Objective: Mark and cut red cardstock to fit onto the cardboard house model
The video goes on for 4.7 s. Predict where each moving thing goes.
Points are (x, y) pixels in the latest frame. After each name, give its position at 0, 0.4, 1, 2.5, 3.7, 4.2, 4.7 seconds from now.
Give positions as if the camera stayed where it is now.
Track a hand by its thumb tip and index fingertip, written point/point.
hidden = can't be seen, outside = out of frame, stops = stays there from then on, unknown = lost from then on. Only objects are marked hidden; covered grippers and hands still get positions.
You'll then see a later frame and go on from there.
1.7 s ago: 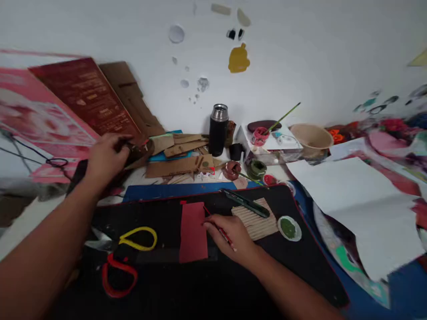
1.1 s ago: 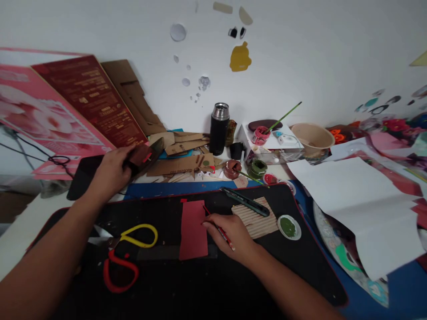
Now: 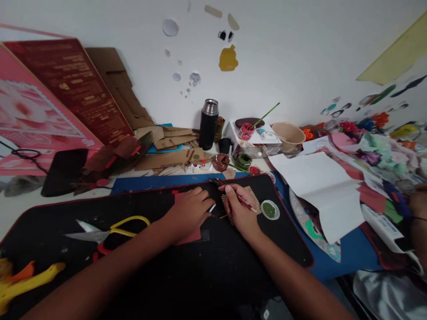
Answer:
red cardstock piece: (191, 236) (191, 236) (191, 236) (189, 217) (188, 204) (188, 202) (189, 200)
red pencil: (238, 196) (235, 196) (235, 199) (226, 208) (216, 213) (218, 212) (220, 212)
left hand: (208, 211)/(212, 207) (212, 201)/(214, 201) outside (183, 236)/(186, 193) (179, 228)/(180, 210) (181, 224)/(180, 210) (182, 223)/(181, 209)
right hand: (225, 183)/(218, 191) (222, 185)/(215, 193) (223, 189)/(215, 195) (212, 200)/(206, 204) (204, 209)/(198, 210) stops

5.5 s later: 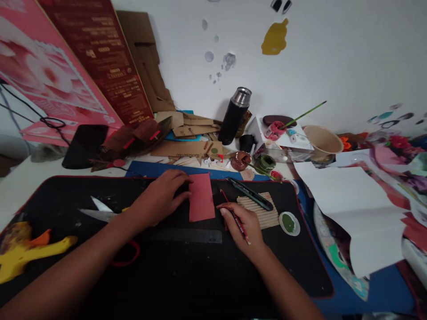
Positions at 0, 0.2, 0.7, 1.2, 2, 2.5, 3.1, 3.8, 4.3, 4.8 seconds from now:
red cardstock piece: (202, 197) (203, 196) (202, 198) (202, 206) (159, 172) (132, 128) (133, 129) (122, 119) (153, 152) (132, 153)
red pencil: (236, 218) (235, 218) (235, 219) (233, 220) (229, 220) (228, 222) (223, 222) (219, 221) (219, 202) (198, 186)
left hand: (191, 190)/(193, 182) (194, 190)/(196, 176) (195, 193)/(196, 177) (192, 189)/(197, 176) (145, 158)/(147, 145) (119, 114)/(123, 105) (122, 117)/(127, 110) (99, 109)/(97, 90) (131, 140)/(129, 122) (105, 142)/(103, 126)
right hand: (222, 209)/(215, 210) (221, 210)/(214, 211) (222, 210)/(214, 212) (220, 211)/(212, 211) (218, 211)/(212, 211) (218, 212)/(213, 211) (215, 212)/(213, 211) (213, 213)/(208, 212) (227, 202)/(215, 190) (137, 246)/(144, 218)

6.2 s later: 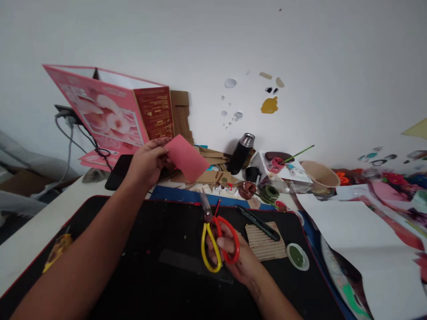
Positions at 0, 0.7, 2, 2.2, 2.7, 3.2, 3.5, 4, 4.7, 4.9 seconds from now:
red cardstock piece: (187, 158) (193, 161) (195, 162) (195, 163) (201, 170) (207, 177) (207, 178) (209, 180) stops
red and yellow scissors: (213, 228) (215, 232) (206, 235) (203, 239) (212, 230) (213, 227) stops
left hand: (171, 150)/(168, 141) (183, 149)/(182, 142) (182, 151)/(184, 145) (182, 152)/(184, 145) (190, 156)/(194, 149) (194, 160)/(200, 154) (195, 161)/(201, 155) (197, 164)/(203, 157) stops
right hand: (218, 242)/(209, 226) (228, 220)/(201, 229) (214, 250)/(190, 237) (213, 258)/(186, 242) (201, 230)/(197, 231) (200, 223)/(196, 227) (199, 225)/(196, 226) (199, 224)/(198, 228) (200, 225)/(201, 230) (199, 223)/(204, 232)

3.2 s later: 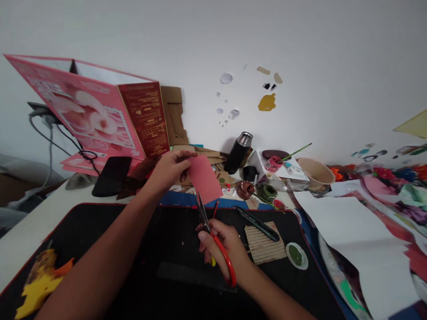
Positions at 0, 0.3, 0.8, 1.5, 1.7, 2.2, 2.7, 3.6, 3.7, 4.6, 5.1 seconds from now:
red cardstock piece: (204, 180) (204, 181) (205, 182) (205, 184) (205, 185) (205, 184) (206, 184) (205, 184) (205, 184) (168, 153) (170, 158)
red and yellow scissors: (211, 235) (211, 235) (212, 235) (212, 234) (212, 233) (213, 232) (213, 231) (212, 232) (213, 232) (175, 259) (121, 248)
left hand: (189, 163)/(196, 155) (190, 163)/(197, 156) (192, 166)/(199, 158) (193, 168)/(199, 160) (193, 169)/(200, 160) (193, 170)/(200, 161) (193, 170)/(200, 161) (192, 171)/(200, 161) (192, 171)/(200, 161) (143, 139)/(144, 125) (147, 143)/(150, 125)
right hand: (198, 232)/(194, 234) (197, 233)/(194, 233) (197, 232)/(196, 234) (198, 232)/(199, 236) (197, 230)/(202, 238) (199, 228)/(204, 238) (199, 229)/(207, 239) (203, 230)/(206, 241) (203, 230)/(207, 241) (165, 272)/(178, 258) (122, 252)/(129, 238)

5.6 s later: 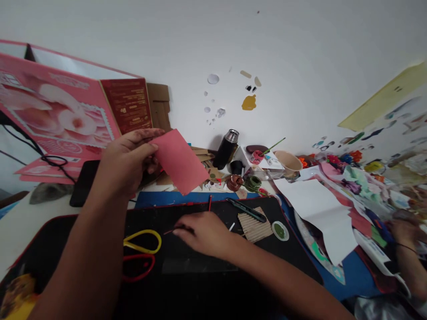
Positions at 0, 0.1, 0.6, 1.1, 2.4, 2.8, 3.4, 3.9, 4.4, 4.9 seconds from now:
red cardstock piece: (179, 161) (184, 164) (203, 181) (216, 194) (207, 216) (204, 214) (204, 215) (218, 224) (211, 206) (207, 214)
red pencil: (209, 204) (209, 204) hidden hidden (229, 210) (231, 213) (233, 215) (234, 234) (245, 219) (256, 208)
left hand: (163, 148)/(163, 135) (168, 151)/(168, 138) (191, 163)/(190, 152) (206, 172)/(208, 163) (193, 212)/(195, 207) (194, 234)/(199, 226) (194, 237)/(199, 225) (210, 220)/(225, 209) (229, 233)/(228, 236) (200, 227)/(199, 200)
right hand: (174, 233)/(174, 230) (194, 223)/(194, 222) (204, 222)/(204, 215) (205, 219)/(204, 215) (226, 217)/(225, 216) (227, 218)/(226, 216) (229, 219)/(229, 217) (227, 229)/(226, 229) (237, 219)/(227, 224) (261, 195)/(250, 206)

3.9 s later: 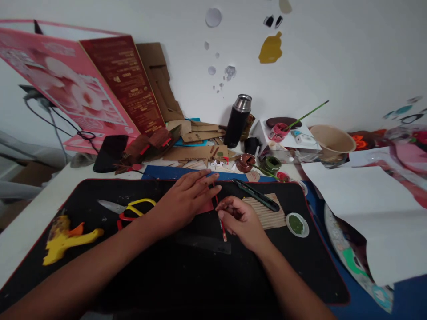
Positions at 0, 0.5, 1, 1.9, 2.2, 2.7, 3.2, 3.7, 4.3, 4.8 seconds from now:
red cardstock piece: (206, 204) (200, 184) (200, 192) (198, 193) (198, 193) (199, 194) (200, 194) (196, 190) stops
red pencil: (220, 218) (240, 204) (256, 193) (243, 190) (240, 191) (233, 191) (230, 189) (223, 192) (225, 195) (228, 199)
left hand: (202, 199)/(220, 190) (221, 216)/(221, 218) (193, 204)/(196, 177) (192, 199)/(189, 166) (175, 174)/(179, 177) (188, 188)/(189, 185) (196, 218)/(207, 196) (179, 187)/(186, 173) (175, 230)/(178, 224) (181, 242)/(181, 236)
right hand: (215, 211)/(217, 211) (226, 202)/(219, 206) (266, 178)/(252, 191) (247, 180)/(241, 192) (244, 181)/(239, 195) (236, 182)/(230, 195) (233, 178)/(229, 191) (224, 182)/(220, 196) (226, 183)/(223, 196) (229, 186)/(226, 199)

